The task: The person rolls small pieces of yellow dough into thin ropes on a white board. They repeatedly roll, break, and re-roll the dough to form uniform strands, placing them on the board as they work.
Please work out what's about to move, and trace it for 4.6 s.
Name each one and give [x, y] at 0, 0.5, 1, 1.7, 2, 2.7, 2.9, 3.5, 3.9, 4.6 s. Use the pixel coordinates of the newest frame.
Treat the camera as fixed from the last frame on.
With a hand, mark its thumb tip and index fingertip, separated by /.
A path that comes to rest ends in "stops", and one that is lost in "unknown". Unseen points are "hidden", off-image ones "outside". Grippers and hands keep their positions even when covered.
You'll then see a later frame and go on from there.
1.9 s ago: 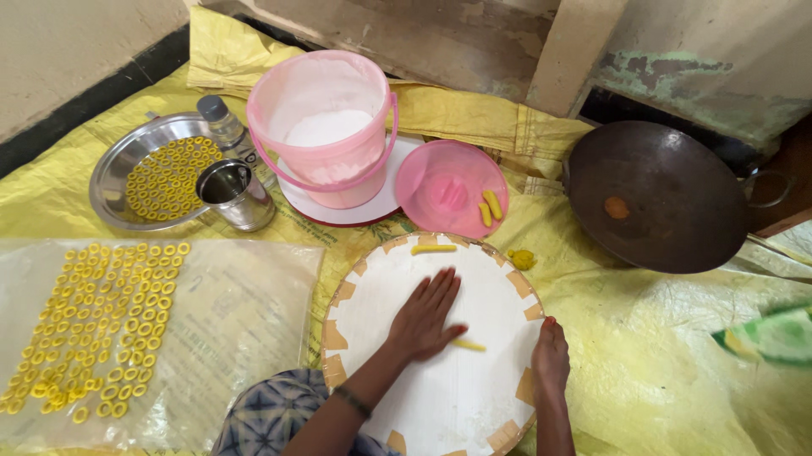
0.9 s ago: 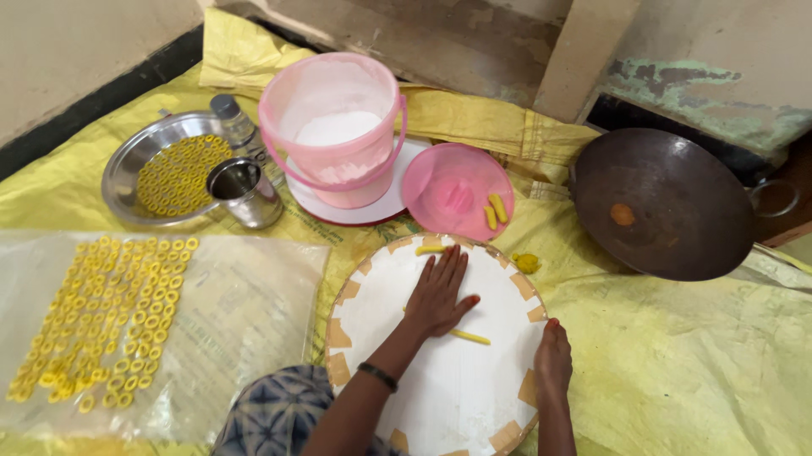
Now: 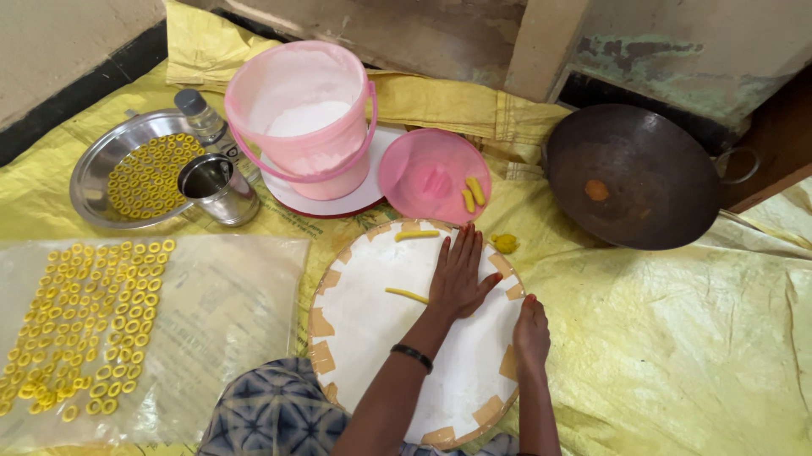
long yellow dough rope: [429, 300] [418, 339] [432, 308] [435, 305] [435, 303] [439, 295] [441, 286] [439, 324] [449, 283] [445, 318]
left hand: [501, 275]/[476, 231] [487, 361]/[469, 309] [507, 286]/[485, 244] [513, 282]/[490, 240] [496, 299]/[473, 254] [507, 275]/[479, 232] [504, 264]/[481, 222] [500, 361]/[491, 313] [519, 269]/[497, 227] [481, 320]/[462, 273]

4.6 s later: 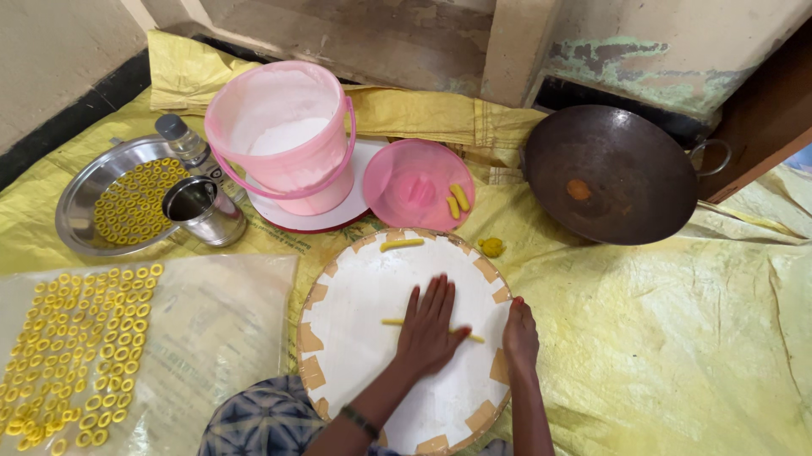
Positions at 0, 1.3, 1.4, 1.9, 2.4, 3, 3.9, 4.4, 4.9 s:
left hand: [469, 328]/[447, 282] [449, 362]/[399, 312] [448, 362]/[395, 311] [449, 361]/[392, 311] [447, 364]/[392, 314] [431, 355]/[394, 314] [443, 306]/[425, 263] [438, 333]/[418, 284] [442, 311]/[425, 266]
right hand: [519, 298]/[520, 303] [476, 346]/[505, 321] [477, 354]/[505, 327] [475, 360]/[503, 332] [495, 347]/[527, 328] [516, 333]/[528, 327] [522, 329]/[524, 324] stops

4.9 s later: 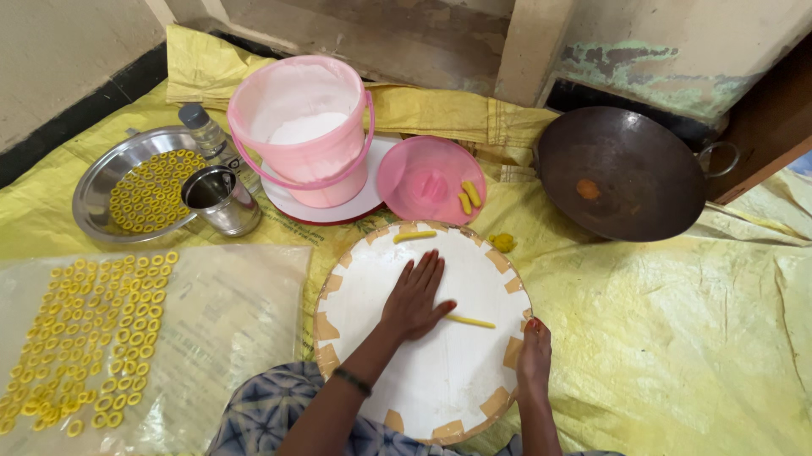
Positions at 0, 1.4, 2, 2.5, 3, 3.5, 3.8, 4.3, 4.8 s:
long yellow dough rope: [443, 317] [439, 326] [433, 332] [439, 305] [433, 338] [441, 302] [439, 314] [435, 329] [435, 329]
short yellow dough piece: [415, 236] [415, 236] [415, 236] [415, 236] [415, 236] [415, 236] [415, 236] [421, 255] [405, 243]
left hand: [455, 301]/[438, 258] [450, 315]/[431, 270] [441, 331]/[429, 284] [482, 279]/[460, 238] [475, 348]/[458, 298] [510, 273]/[486, 234] [515, 309]/[495, 264] [414, 265]/[403, 241] [449, 286]/[441, 256]

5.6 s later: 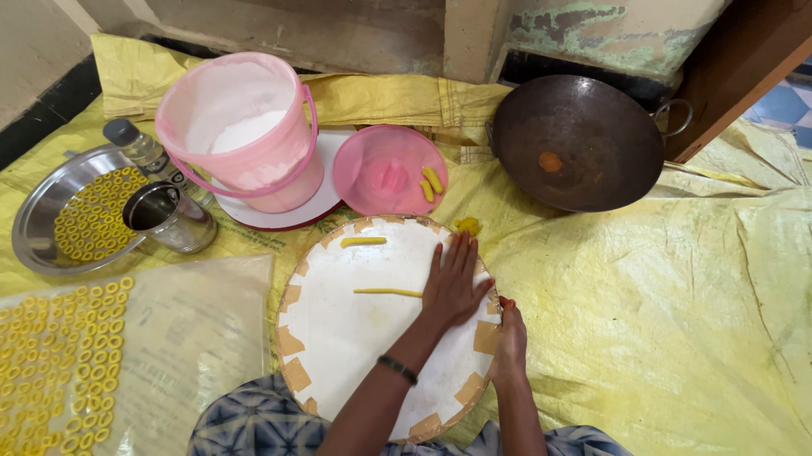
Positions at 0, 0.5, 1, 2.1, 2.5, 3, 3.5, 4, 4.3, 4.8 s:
long yellow dough rope: [415, 294] [414, 302] [418, 305] [415, 317] [413, 313] [413, 300] [413, 331] [417, 293] [410, 340] [416, 304]
left hand: [492, 280]/[471, 239] [492, 294]/[471, 252] [495, 307]/[473, 259] [480, 328]/[460, 279] [460, 305]/[438, 261] [463, 280]/[441, 235] [416, 320]/[393, 276] [428, 260]/[406, 220] [417, 350]/[403, 301] [420, 262]/[395, 220]

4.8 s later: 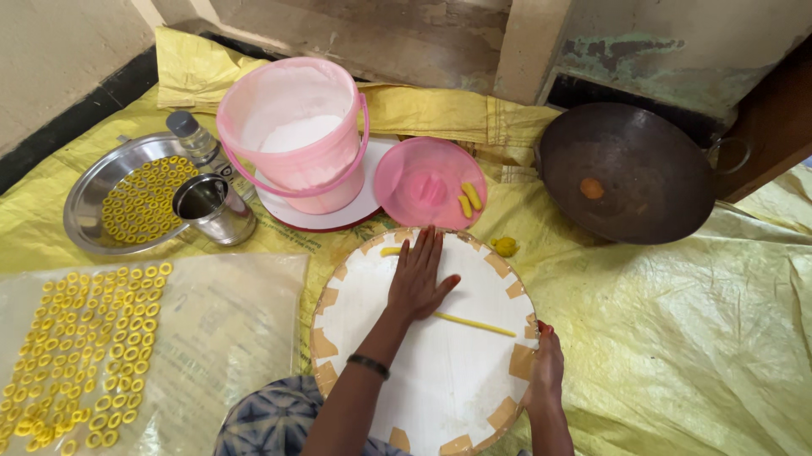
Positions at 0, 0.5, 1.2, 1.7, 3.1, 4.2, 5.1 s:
long yellow dough rope: [450, 318] [443, 359] [448, 319] [442, 342] [453, 312] [457, 325] [463, 317]
left hand: [459, 277]/[437, 233] [436, 352]/[423, 303] [457, 288]/[440, 244] [490, 344]/[470, 294] [529, 286]/[505, 244] [545, 325]/[535, 280] [554, 309]/[536, 262]

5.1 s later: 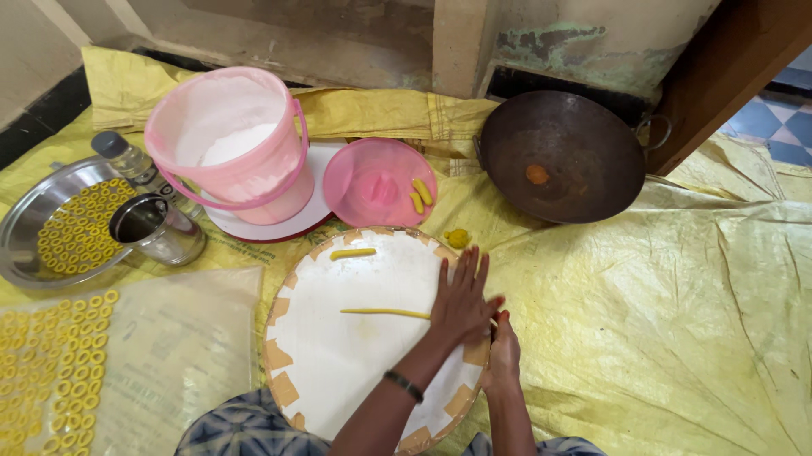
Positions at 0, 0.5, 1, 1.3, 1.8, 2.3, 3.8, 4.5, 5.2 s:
long yellow dough rope: [419, 315] [416, 334] [421, 304] [414, 336] [424, 300] [417, 339] [417, 307] [425, 318] [410, 335]
left hand: [502, 298]/[482, 254] [470, 335]/[449, 290] [477, 275]/[454, 235] [473, 347]/[452, 298] [498, 264]/[473, 225] [487, 348]/[471, 299] [315, 315]/[295, 288] [312, 297]/[305, 282] [297, 275]/[317, 254]
right hand: [506, 316]/[486, 309] [506, 316]/[484, 309] [506, 315]/[485, 309] [506, 314]/[483, 309] [508, 313]/[486, 307] [512, 319]/[488, 313] [470, 336]/[492, 315] [376, 267]/[401, 238] [346, 309]/[362, 274]

